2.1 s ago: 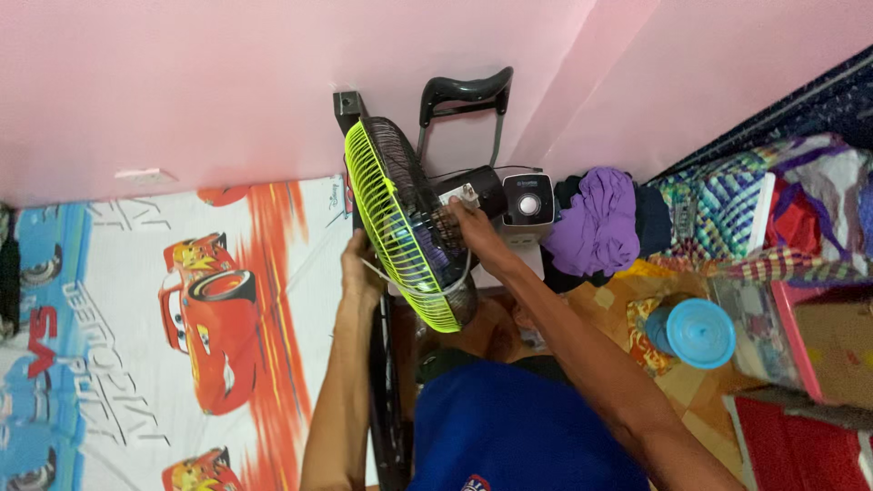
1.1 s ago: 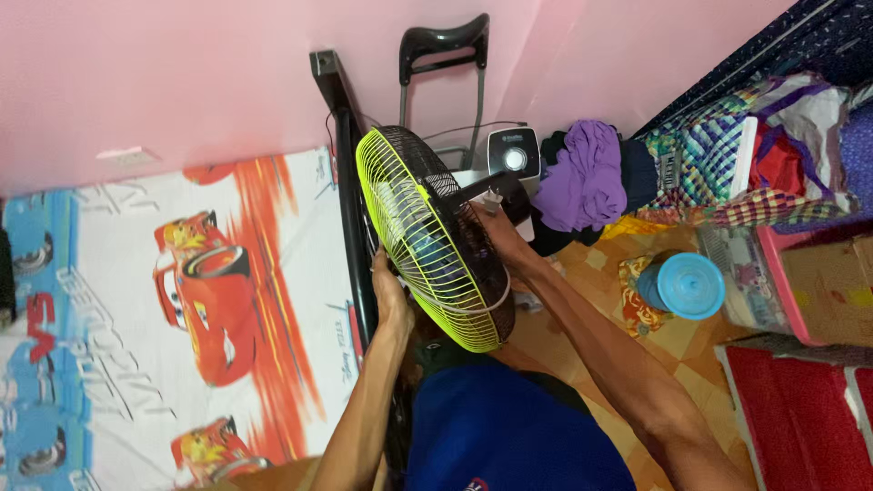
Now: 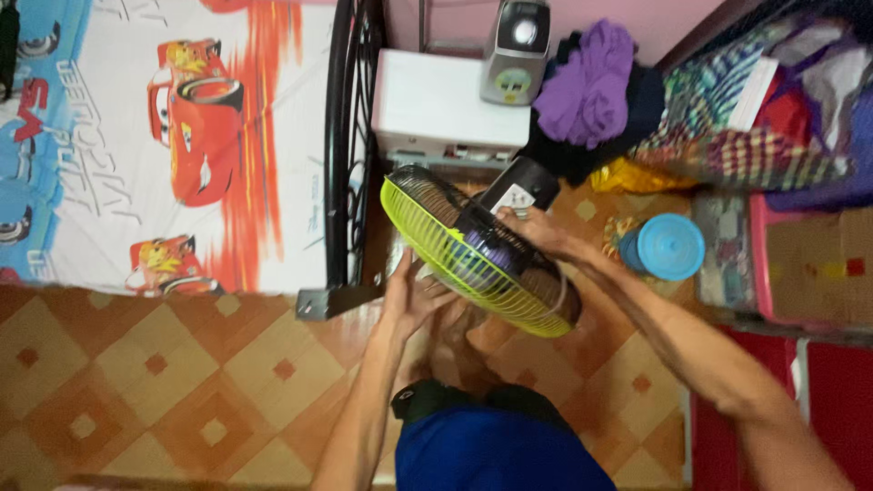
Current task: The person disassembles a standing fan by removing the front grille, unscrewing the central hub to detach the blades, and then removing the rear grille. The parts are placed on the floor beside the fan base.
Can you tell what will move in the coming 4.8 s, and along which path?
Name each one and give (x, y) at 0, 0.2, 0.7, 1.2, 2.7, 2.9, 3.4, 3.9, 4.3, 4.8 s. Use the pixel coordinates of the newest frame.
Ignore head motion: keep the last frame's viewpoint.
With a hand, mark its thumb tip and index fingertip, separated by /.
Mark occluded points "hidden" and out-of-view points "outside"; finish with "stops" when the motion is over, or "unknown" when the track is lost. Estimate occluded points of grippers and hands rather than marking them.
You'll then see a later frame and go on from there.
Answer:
black and purple electric fan: (494, 235) (497, 268) (497, 309) (497, 338) (480, 311) (474, 305) (479, 308) (486, 305) (485, 299) (488, 297)
lime green front fan grille: (467, 267) (478, 305) (487, 353) (489, 371) (469, 319) (463, 314) (481, 322) (491, 319) (487, 316) (489, 312)
left hand: (412, 257)/(438, 259) (410, 284)/(451, 286) (434, 354)/(459, 340) (459, 384)/(466, 368) (429, 336)/(422, 331) (406, 318)/(399, 310) (395, 321)/(400, 307) (404, 339)/(420, 319) (399, 328)/(419, 309) (402, 322)/(416, 306)
right hand: (498, 212)/(491, 223) (503, 254)/(505, 261) (504, 303)/(506, 301) (509, 327)/(507, 322) (555, 337)/(546, 324) (547, 327)/(544, 316) (573, 311)/(557, 301) (575, 296)/(553, 294) (579, 296)/(566, 290) (581, 298)/(567, 291)

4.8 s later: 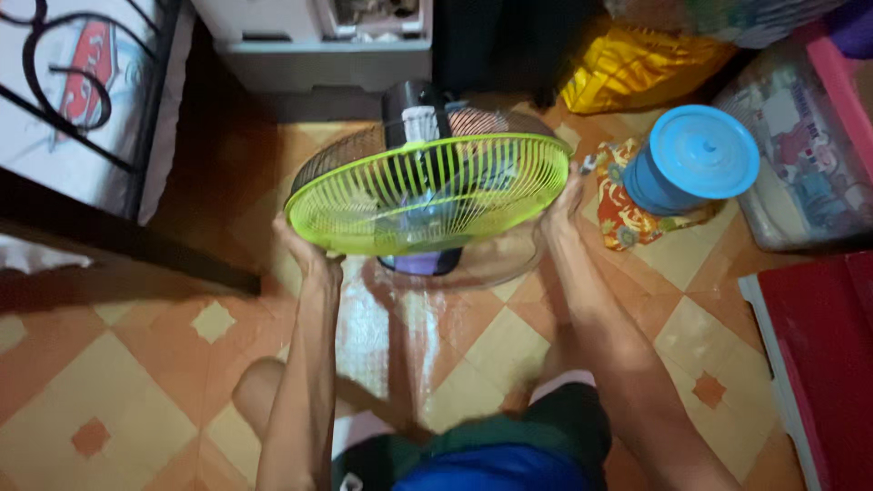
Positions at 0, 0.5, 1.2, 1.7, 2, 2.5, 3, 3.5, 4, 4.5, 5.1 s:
black and purple electric fan: (423, 169) (427, 163) (447, 165) (450, 159) (447, 160) (439, 152) (436, 165) (402, 188) (413, 177) stops
lime green front fan grille: (428, 195) (436, 191) (452, 188) (450, 182) (449, 183) (445, 179) (441, 187) (422, 206) (440, 192) stops
left hand: (279, 215)/(310, 196) (280, 224)/(296, 222) (322, 177)/(332, 156) (321, 182)/(332, 159) (324, 180)/(335, 156) (318, 178)/(330, 154) (291, 194)/(302, 196) (298, 214)/(311, 216) (308, 201)/(318, 218) (310, 203)/(323, 217) (307, 202)/(316, 223)
right hand: (576, 160)/(553, 155) (577, 170)/(558, 171) (603, 139)/(590, 135) (597, 119)/(586, 146) (595, 127)/(584, 148) (571, 185)/(557, 206) (627, 129)/(622, 152) (422, 135)/(423, 110) (429, 133)/(428, 111) (417, 132)/(421, 114) (420, 133)/(424, 114)

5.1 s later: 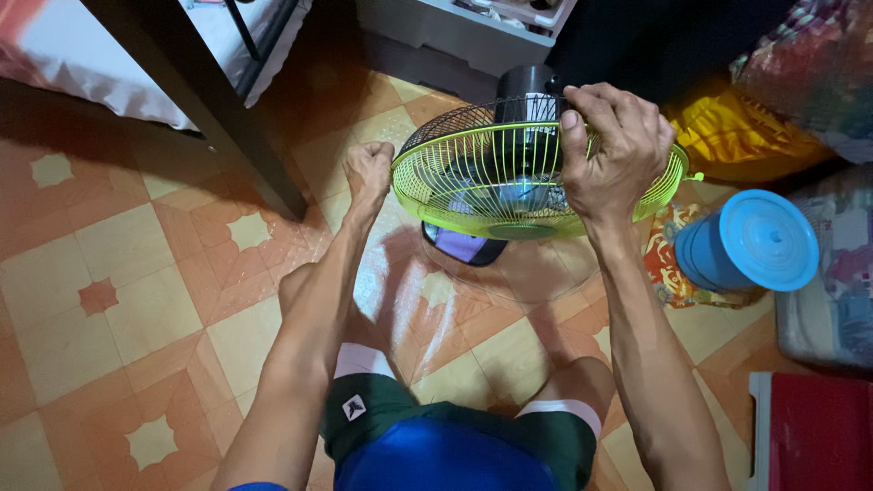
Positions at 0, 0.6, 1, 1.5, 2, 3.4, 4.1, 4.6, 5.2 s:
black and purple electric fan: (518, 158) (524, 155) (534, 153) (565, 159) (560, 150) (534, 139) (536, 145) (550, 147) (523, 154)
lime green front fan grille: (535, 181) (540, 180) (548, 179) (558, 180) (552, 164) (527, 159) (521, 163) (532, 167) (515, 180)
left hand: (386, 146)/(387, 169) (384, 143)/(391, 176) (390, 138)/(387, 159) (587, 142)/(581, 93) (603, 117)/(598, 77) (605, 110)/(604, 65) (610, 115)/(610, 71) (610, 110)/(605, 52) (405, 173)/(425, 196)
right hand: (567, 111)/(570, 95) (575, 110)/(581, 93) (578, 108)/(582, 92) (599, 117)/(600, 81) (690, 185)/(706, 159) (578, 200)/(550, 195) (568, 196)/(545, 195) (574, 196)/(555, 195) (563, 226)/(544, 220)

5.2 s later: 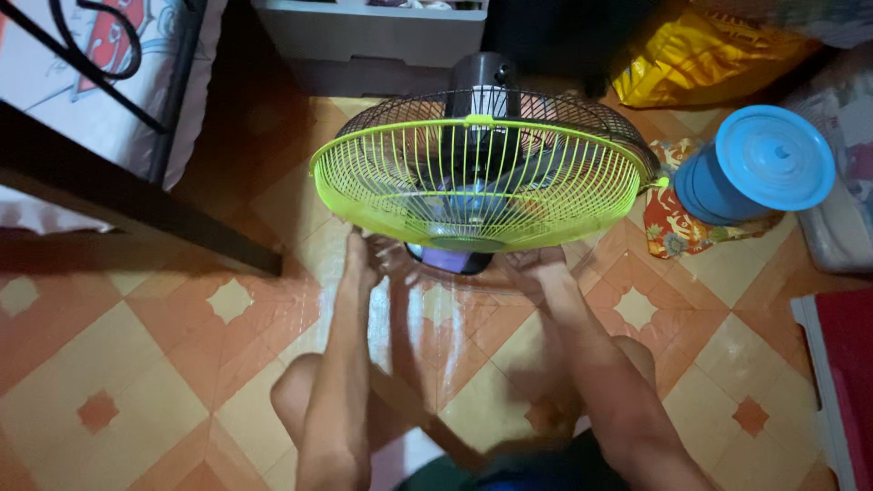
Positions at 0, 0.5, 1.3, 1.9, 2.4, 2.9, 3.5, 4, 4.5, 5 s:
black and purple electric fan: (475, 158) (468, 160) (466, 157) (457, 148) (477, 146) (477, 153) (478, 159) (481, 170) (459, 173) (459, 173)
lime green front fan grille: (475, 187) (489, 194) (487, 195) (467, 181) (461, 167) (480, 175) (486, 184) (480, 203) (486, 184) (490, 239)
left hand: (356, 216)/(388, 230) (366, 219)/(396, 218) (381, 214)/(408, 211) (327, 232)/(354, 222) (325, 193)/(347, 202) (312, 175)/(326, 172) (307, 186)/(311, 202) (306, 204)/(327, 219) (322, 206)/(348, 198) (343, 228)/(365, 220)
right hand: (541, 220)/(520, 218) (543, 204)/(522, 204) (544, 204)/(521, 201) (556, 201)/(529, 195) (554, 209)/(530, 205) (557, 209)/(532, 206) (563, 206)/(540, 200) (565, 215)/(543, 207) (588, 211)/(566, 199) (619, 225)/(575, 218)

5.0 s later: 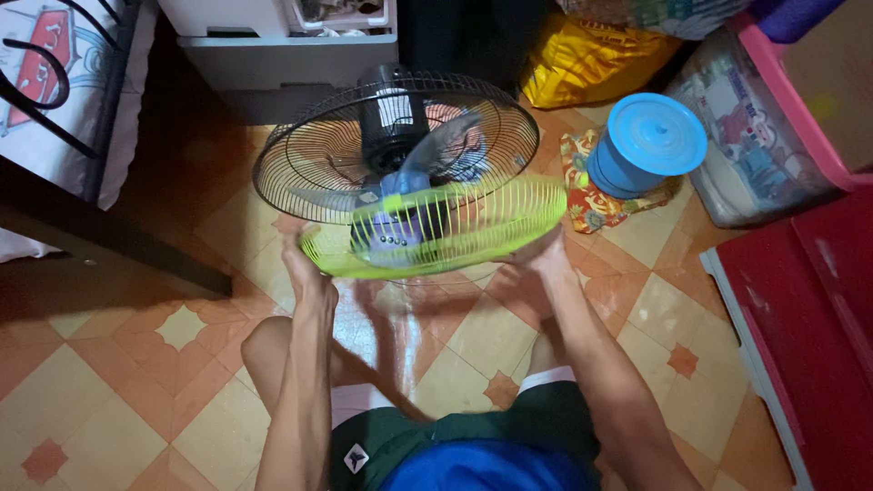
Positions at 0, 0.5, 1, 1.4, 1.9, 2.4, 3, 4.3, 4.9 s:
lime green front fan grille: (434, 229) (471, 277) (508, 277) (540, 249) (565, 248) (585, 267) (579, 267) (557, 266) (557, 266)
left hand: (291, 232)/(312, 223) (366, 286)/(380, 281) (415, 289)/(420, 277) (456, 279)/(461, 266) (499, 277)/(504, 274) (500, 280)/(513, 291) (492, 245)/(533, 255) (363, 222)/(368, 193) (380, 228)/(381, 196)
right hand: (544, 206)/(508, 205) (583, 228)/(556, 240) (602, 284)/(596, 283) (613, 291)/(606, 282) (598, 303)/(602, 288) (586, 336)/(595, 327) (561, 359)/(555, 361) (408, 227)/(406, 231) (404, 220)/(414, 224)

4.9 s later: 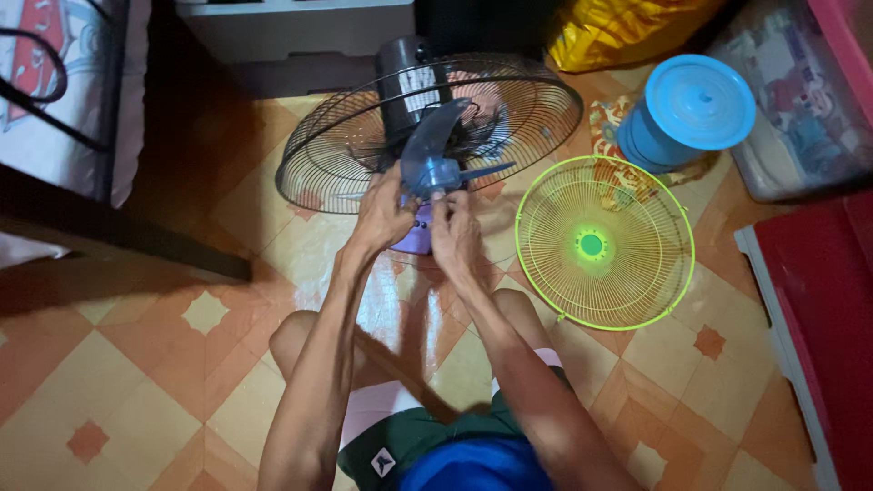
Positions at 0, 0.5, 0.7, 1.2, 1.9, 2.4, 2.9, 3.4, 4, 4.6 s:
right hand: (437, 194)/(446, 198) (434, 189)/(436, 193) (447, 190)/(437, 195) (457, 189)/(444, 202) (459, 187)/(436, 202) (454, 193)/(439, 203) (449, 196)/(450, 196) (445, 193)/(446, 193) (454, 188)/(433, 204) (456, 189)/(439, 201)

